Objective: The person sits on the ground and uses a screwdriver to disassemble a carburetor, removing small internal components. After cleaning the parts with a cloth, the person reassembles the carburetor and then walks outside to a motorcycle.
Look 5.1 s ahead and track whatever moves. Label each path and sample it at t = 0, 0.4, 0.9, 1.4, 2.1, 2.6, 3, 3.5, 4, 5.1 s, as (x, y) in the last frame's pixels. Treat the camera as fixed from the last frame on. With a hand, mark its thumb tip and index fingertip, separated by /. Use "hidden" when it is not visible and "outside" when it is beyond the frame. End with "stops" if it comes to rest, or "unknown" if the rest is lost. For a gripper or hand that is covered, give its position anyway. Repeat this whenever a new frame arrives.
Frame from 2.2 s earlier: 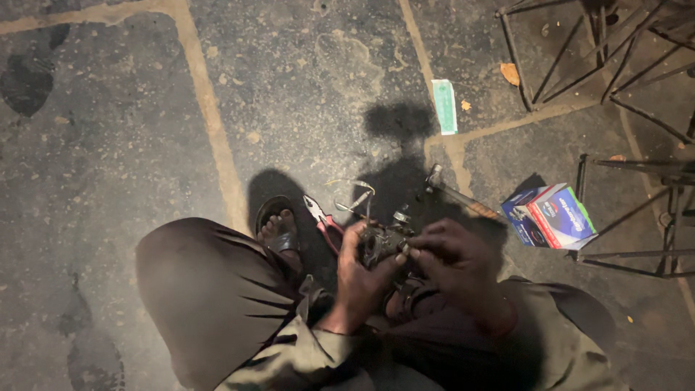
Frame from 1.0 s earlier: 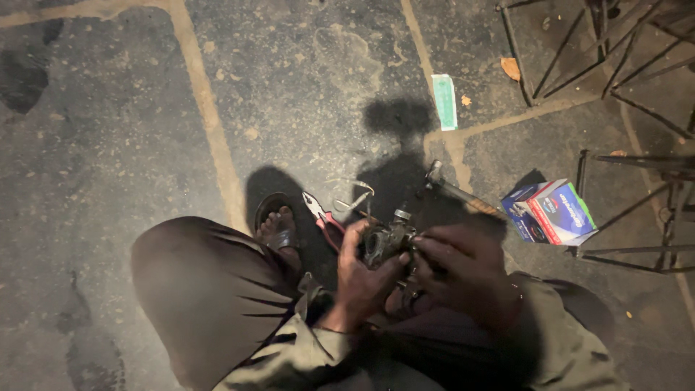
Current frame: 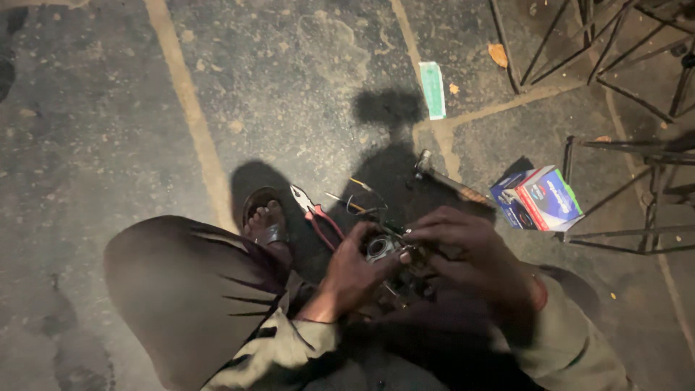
metal carburetor with wires: (387, 249) (388, 252) (388, 251) (378, 243) (382, 231) (387, 239) (379, 229) (388, 248) (387, 249) (377, 231)
left hand: (405, 258)/(385, 234) (407, 268)/(389, 238) (410, 266)/(387, 236) (401, 255)/(368, 226) (395, 238)/(383, 210) (391, 238)/(387, 228) (383, 230)/(377, 220) (376, 238)/(379, 237) (379, 242)/(379, 238) (379, 224)/(377, 218)
right hand: (424, 257)/(409, 235) (431, 258)/(410, 232) (420, 256)/(411, 230) (418, 248)/(413, 226) (409, 235)/(408, 217) (404, 238)/(399, 229) (400, 226)/(398, 208) (427, 238)/(411, 224) (411, 246)/(401, 235) (402, 233)/(383, 218)

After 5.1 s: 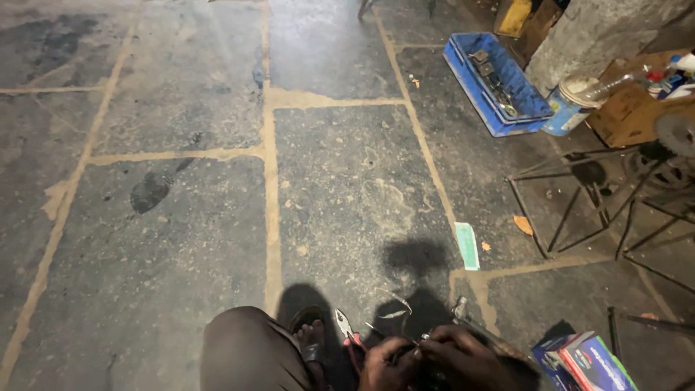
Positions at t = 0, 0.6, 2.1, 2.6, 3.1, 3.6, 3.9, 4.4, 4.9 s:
left hand: (419, 353)/(417, 348) (420, 364)/(416, 358) (419, 376)/(416, 359) stops
right hand: (442, 365)/(424, 345) (447, 381)/(434, 356) (440, 382)/(435, 365) (440, 384)/(433, 368) (441, 384)/(435, 366) (440, 381)/(437, 366) (442, 381)/(437, 364) (442, 382)/(435, 365) (441, 384)/(431, 361)

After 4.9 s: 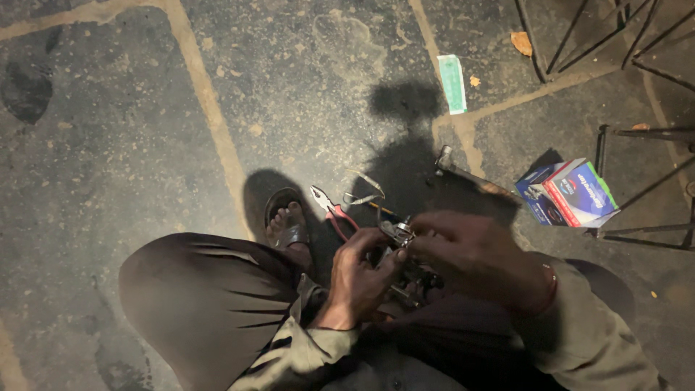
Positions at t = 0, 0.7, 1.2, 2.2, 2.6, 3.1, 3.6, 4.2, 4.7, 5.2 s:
metal carburetor with wires: (396, 248) (389, 243) (387, 243) (385, 245) (385, 245) (379, 243) (365, 224) (328, 237) (341, 222) (344, 229)
green and yellow screwdriver: (382, 209) (382, 209) (382, 209) (382, 209) (382, 209) (382, 209) hidden hidden (422, 147) (482, 176)
left hand: (399, 252)/(393, 235) (392, 251)/(386, 230) (391, 253)/(385, 229) (391, 254)/(381, 232) (393, 258)/(381, 232) (391, 257)/(373, 229) (338, 233)/(348, 223) (288, 229)/(316, 221) (311, 223)/(330, 212) (334, 220)/(332, 224)
right hand: (421, 264)/(407, 243) (424, 252)/(404, 239) (418, 258)/(404, 240) (417, 256)/(403, 239) (418, 258)/(407, 241) (420, 264)/(402, 244) (415, 177)/(415, 174) (392, 160)/(399, 158) (430, 124)/(432, 125) (502, 172)/(515, 130)

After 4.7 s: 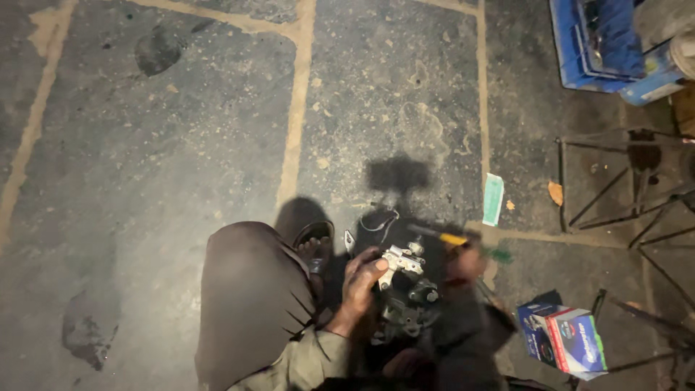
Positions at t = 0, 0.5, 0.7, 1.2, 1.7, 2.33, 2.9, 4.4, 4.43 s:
metal carburetor with wires: (404, 274) (399, 281) (394, 281) (394, 283) (393, 287) (403, 299) (405, 299) (388, 280) (385, 279)
green and yellow screwdriver: (454, 240) (549, 287) (531, 287) (526, 288) (526, 301) (537, 324) (532, 361) (509, 323) (508, 320)
left hand: (381, 264)/(395, 261) (394, 270)/(389, 272) (391, 272)/(386, 274) (391, 274)/(388, 275) (395, 278)/(388, 277) (409, 303)/(398, 287) (409, 303)/(397, 288) (397, 293)/(384, 265) (395, 292)/(382, 265)
right hand: (473, 225)/(472, 227) (581, 291)/(601, 265) (546, 293)/(567, 281) (541, 295)/(562, 278) (544, 311)/(564, 290) (618, 344)/(579, 320) (591, 384)/(552, 360) (595, 352)/(608, 337) (595, 351)/(610, 338)

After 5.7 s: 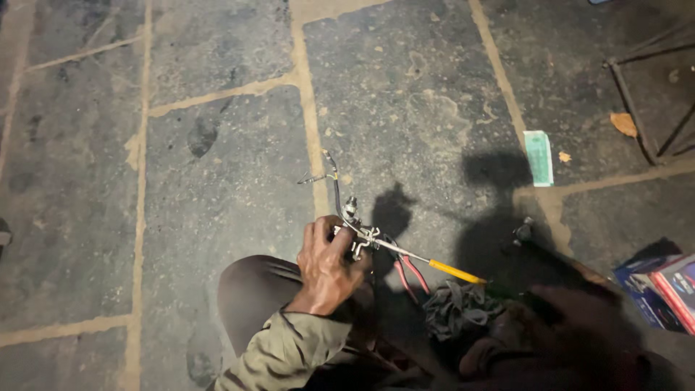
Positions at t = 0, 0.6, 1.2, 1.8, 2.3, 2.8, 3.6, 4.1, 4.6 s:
metal carburetor with wires: (352, 231) (345, 228) (348, 238) (446, 236) (448, 252) (439, 261) (404, 219) (416, 210) (401, 211)
green and yellow screwdriver: (469, 278) (451, 278) (468, 271) stops
left hand: (363, 254)/(354, 237) (346, 244)/(337, 227) (319, 227)/(364, 193) (433, 245)/(448, 203) (431, 254)/(446, 232) (427, 255)/(434, 250) (396, 213)/(399, 192) (419, 208)/(399, 182) (414, 218)/(372, 185)
right hand: (537, 312)/(540, 292) (507, 300)/(511, 317) (459, 269)/(471, 233) (477, 290)/(489, 225) (461, 276)/(464, 255) (456, 268)/(462, 264) (502, 240)/(510, 243) (494, 230)/(501, 233) (498, 171)/(484, 165)

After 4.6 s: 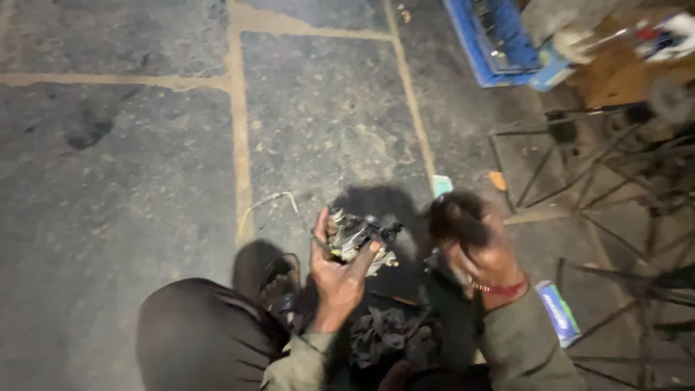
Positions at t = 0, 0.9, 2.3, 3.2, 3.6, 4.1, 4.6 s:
metal carburetor with wires: (361, 238) (369, 264) (369, 284) (393, 317) (383, 336) stops
left hand: (374, 245)/(332, 209) (389, 276)/(338, 232) (356, 298)/(362, 241) (390, 336)/(398, 276) (379, 366)/(398, 309) (376, 355)/(395, 299) (373, 339)/(386, 292)
right hand: (451, 209)/(437, 202) (421, 274)/(412, 262) (427, 312)/(407, 247) (416, 317)/(398, 277) outside/(401, 303) outside/(394, 284) outside/(396, 284)

